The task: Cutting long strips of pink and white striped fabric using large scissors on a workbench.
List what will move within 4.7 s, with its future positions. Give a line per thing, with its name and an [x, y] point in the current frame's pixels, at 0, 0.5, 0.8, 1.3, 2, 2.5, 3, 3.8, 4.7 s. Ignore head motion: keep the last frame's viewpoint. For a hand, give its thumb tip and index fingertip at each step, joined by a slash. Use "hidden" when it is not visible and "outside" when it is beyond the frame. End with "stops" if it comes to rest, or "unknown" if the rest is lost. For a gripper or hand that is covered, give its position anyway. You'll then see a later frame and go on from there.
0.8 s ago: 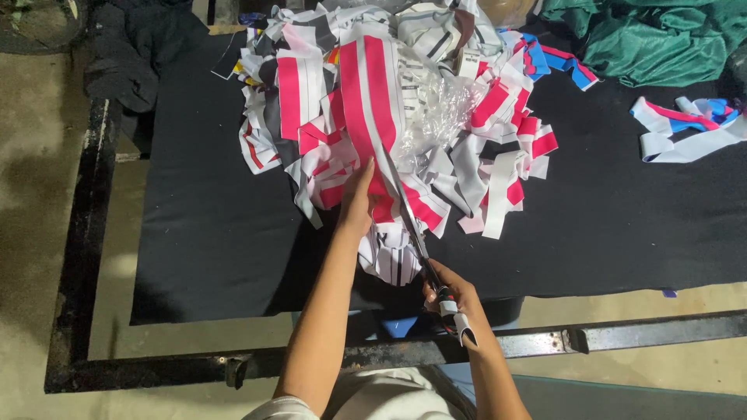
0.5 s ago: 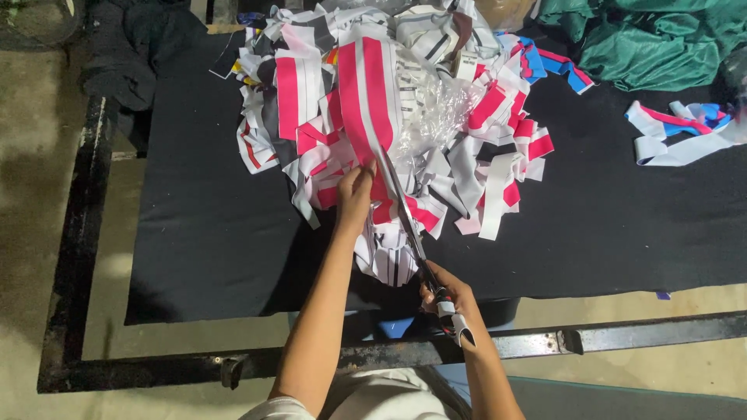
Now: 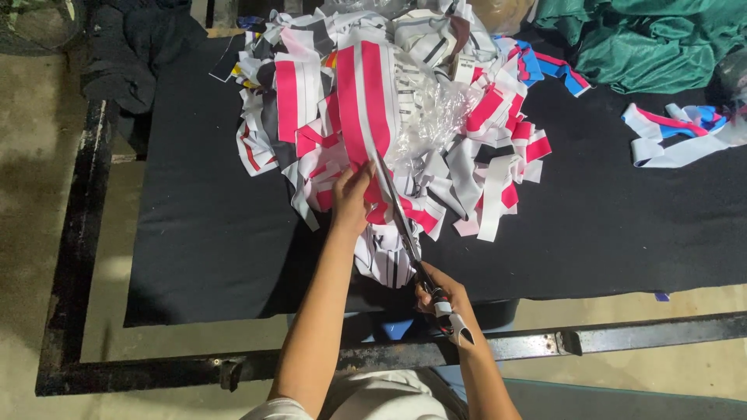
right hand: [421, 288]/[410, 262] [414, 288]/[410, 285] [412, 290]/[408, 288] [416, 288]/[409, 285] [415, 292]/[410, 276] [414, 293]/[411, 267] [412, 296]/[412, 268] stops

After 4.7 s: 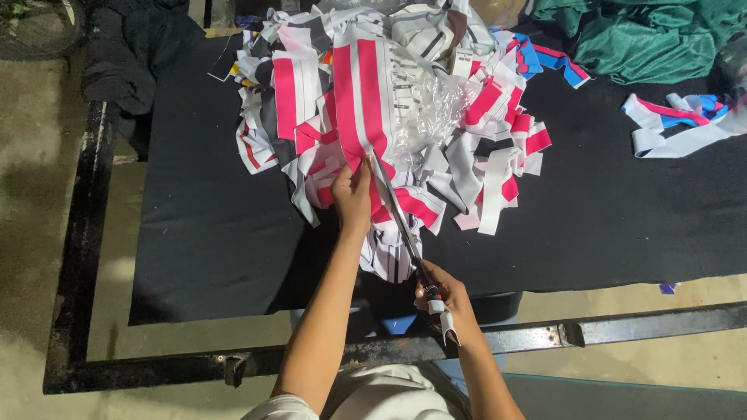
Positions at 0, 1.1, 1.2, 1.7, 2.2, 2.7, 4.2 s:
right hand: [410, 291]/[412, 263] [411, 288]/[411, 263] [411, 286]/[411, 260] [408, 286]/[411, 261] [409, 285]/[410, 261] [407, 287]/[408, 263] [403, 285]/[404, 278]

